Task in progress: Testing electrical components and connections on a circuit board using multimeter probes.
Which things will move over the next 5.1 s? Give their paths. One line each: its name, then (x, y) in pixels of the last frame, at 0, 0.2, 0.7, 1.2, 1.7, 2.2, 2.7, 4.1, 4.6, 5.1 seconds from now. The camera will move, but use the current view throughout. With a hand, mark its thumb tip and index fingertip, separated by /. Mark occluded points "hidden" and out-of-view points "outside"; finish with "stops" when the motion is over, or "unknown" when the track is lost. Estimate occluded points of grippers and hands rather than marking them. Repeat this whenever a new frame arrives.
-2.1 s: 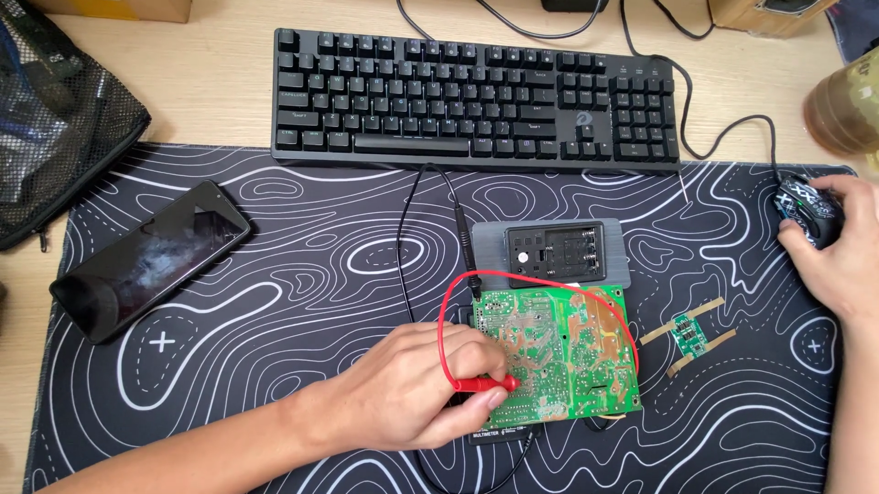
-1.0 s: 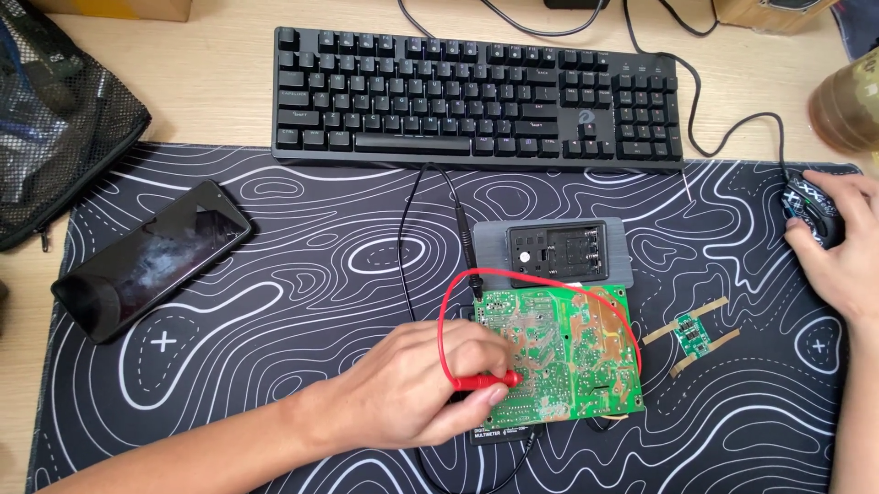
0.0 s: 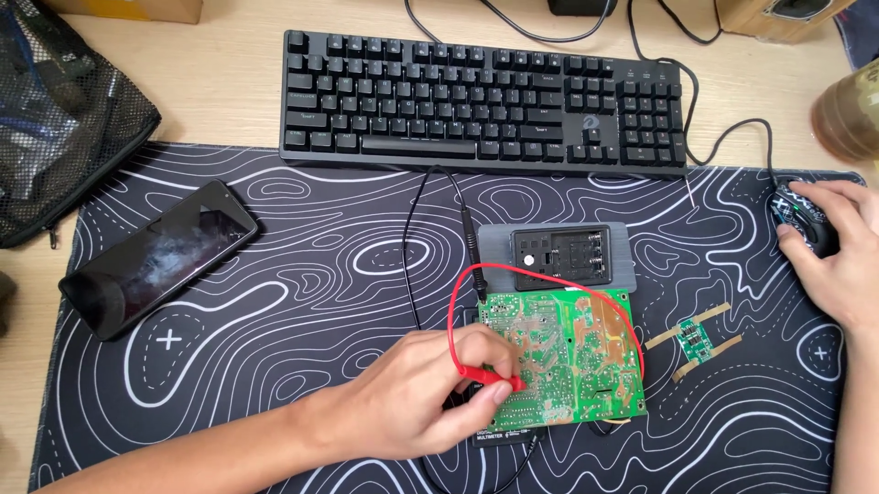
red multimeter probe: (490, 377) (493, 384) (495, 384) (491, 372) (493, 379) (492, 376) (487, 364) (493, 365) (573, 383) (635, 314)
black patterned computer mouse: (803, 220) (812, 217) (821, 225) (828, 223) (832, 222) (839, 225) stops
left hand: (505, 387)/(502, 381) (508, 394)/(503, 387) (507, 391)/(505, 387) (505, 379)/(506, 369) (508, 384)/(506, 375) (506, 382)/(504, 372) (502, 369)/(501, 360) (511, 371)/(505, 362) (595, 370)/(537, 371) (550, 337)/(500, 346)
right hand: (787, 227)/(795, 188) (796, 231)/(811, 186) (804, 237)/(807, 195) (812, 235)/(820, 193) (816, 234)/(825, 192) (819, 236)/(833, 195) (818, 234)/(840, 193) unknown

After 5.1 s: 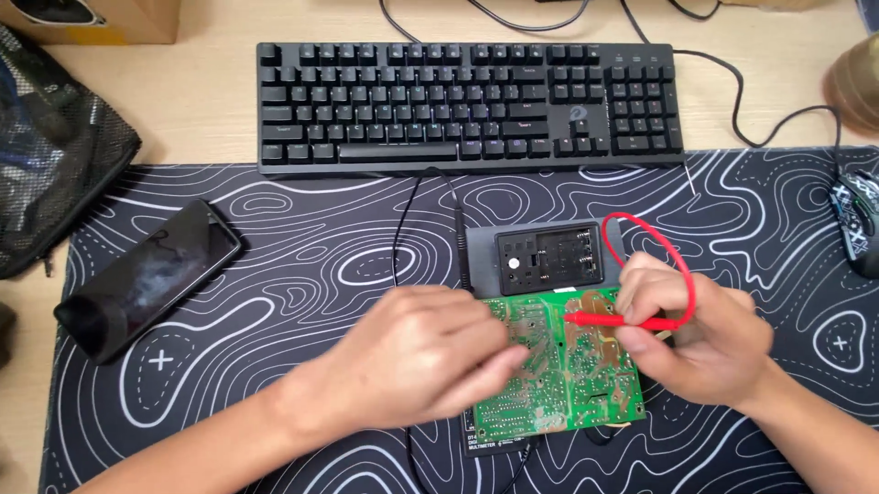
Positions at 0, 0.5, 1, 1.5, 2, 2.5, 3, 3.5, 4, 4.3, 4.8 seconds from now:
red multimeter probe: (621, 321) (594, 335) (594, 352) (600, 360) (593, 375) (585, 368) (585, 355) (599, 340) (608, 322) (604, 337) (567, 328)
black multimeter probe: (461, 244) (458, 248) (429, 261) (432, 259) (432, 257) (431, 253) (431, 255) (424, 256) stops
left hand: (524, 354)/(475, 363) (487, 292)/(412, 331) (476, 290)/(421, 335) (475, 280)/(443, 353) (475, 280)/(449, 345) (477, 281)/(454, 345) (475, 281)/(451, 345) (473, 282)/(440, 351) (473, 284)/(433, 352) stops
right hand: (623, 332)/(628, 319) (591, 342)/(562, 331) (582, 355)/(560, 351) (587, 360)/(565, 362) (578, 376)/(558, 377) (569, 372)/(548, 368) (563, 358)/(545, 352) (581, 333)/(563, 340) (594, 313)/(570, 322) (574, 334)/(564, 328) (531, 344)/(532, 320)

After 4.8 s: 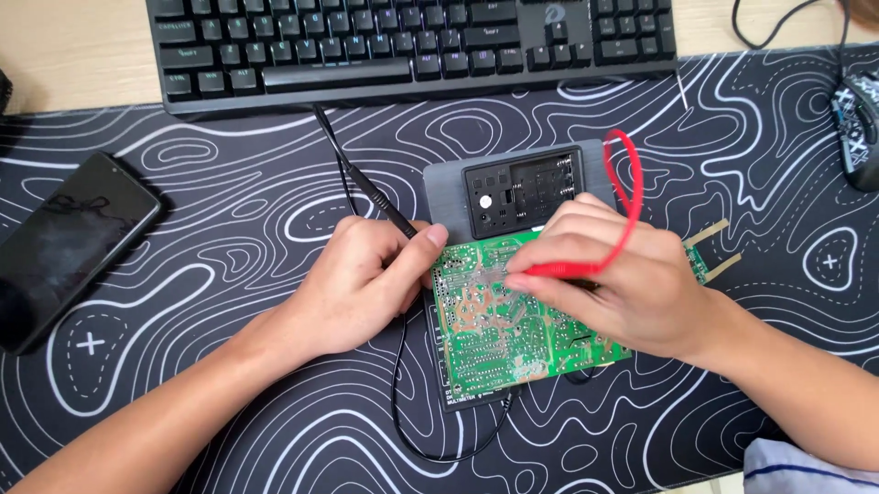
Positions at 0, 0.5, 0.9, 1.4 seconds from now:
red multimeter probe: (552, 270) (547, 225) (559, 248) (565, 272)
left hand: (441, 229)/(402, 309) (445, 227)/(416, 302) (446, 229)/(420, 299) (448, 228)/(412, 306)
right hand: (512, 292)/(512, 265) (511, 268)/(516, 251) (530, 275)/(536, 245) (533, 293)/(531, 278)

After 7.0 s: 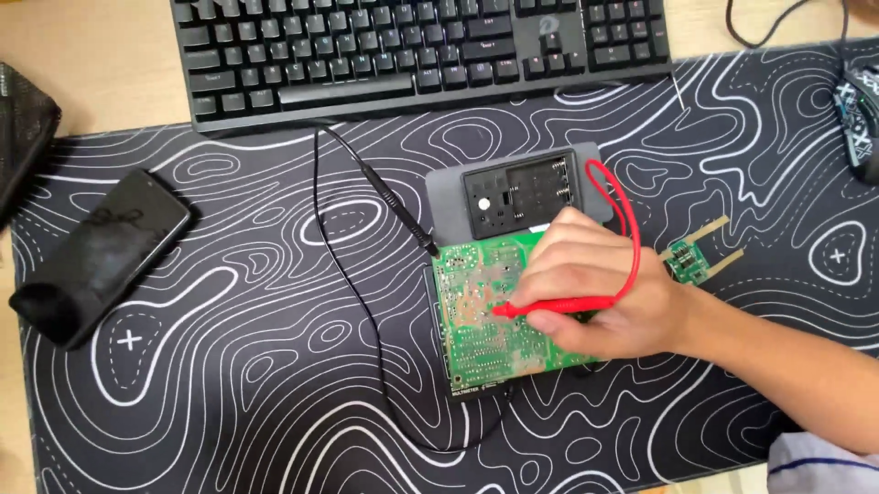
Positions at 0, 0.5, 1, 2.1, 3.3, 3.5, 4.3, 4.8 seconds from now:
red multimeter probe: (554, 306) (557, 305) (555, 309) (545, 312) (566, 298) (570, 295) (569, 282) (573, 282)
black multimeter probe: (397, 207) (397, 207) (397, 207) (370, 251) (364, 242) stops
right hand: (528, 318)/(513, 305) (531, 315)/(518, 303) (532, 318)/(519, 307) (524, 317)/(508, 307) (545, 297)/(526, 291) (549, 295)/(531, 290) (551, 282)/(530, 275) (555, 278)/(534, 274)

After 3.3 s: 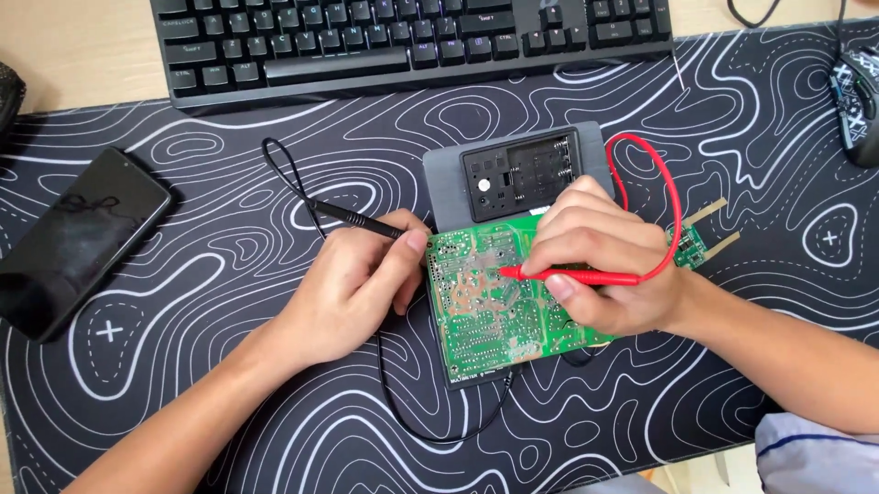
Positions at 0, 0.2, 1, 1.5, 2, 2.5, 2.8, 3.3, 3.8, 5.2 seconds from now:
red multimeter probe: (570, 276) (574, 273) (573, 260) (578, 260) (580, 262) stops
right hand: (549, 275)/(528, 270) (554, 273)/(533, 269) (555, 260)/(532, 254) (559, 255)/(537, 253) (563, 256)/(539, 257) (563, 261)/(541, 259) (562, 261)/(541, 259) (558, 258)/(538, 258) (563, 261)/(540, 257) (566, 264)/(545, 262)

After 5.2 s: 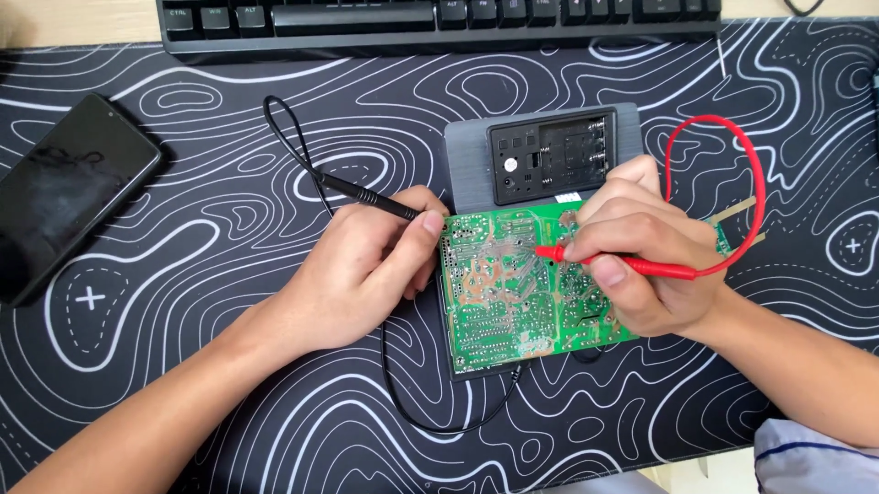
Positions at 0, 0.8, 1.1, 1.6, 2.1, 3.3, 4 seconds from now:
red multimeter probe: (615, 262) (590, 285) (588, 292) (589, 322) (577, 375) (585, 326) (584, 324)
left hand: (435, 217)/(416, 292) (432, 220)/(414, 294) (435, 215)/(417, 299) (439, 206)/(435, 301) (432, 213)/(425, 297) (428, 206)/(427, 290) (429, 207)/(425, 289)
right hand: (598, 259)/(571, 255) (567, 288)/(537, 281) (560, 291)/(535, 286) (563, 318)/(536, 309) (554, 374)/(528, 348) (556, 327)/(538, 315) (558, 323)/(536, 314)

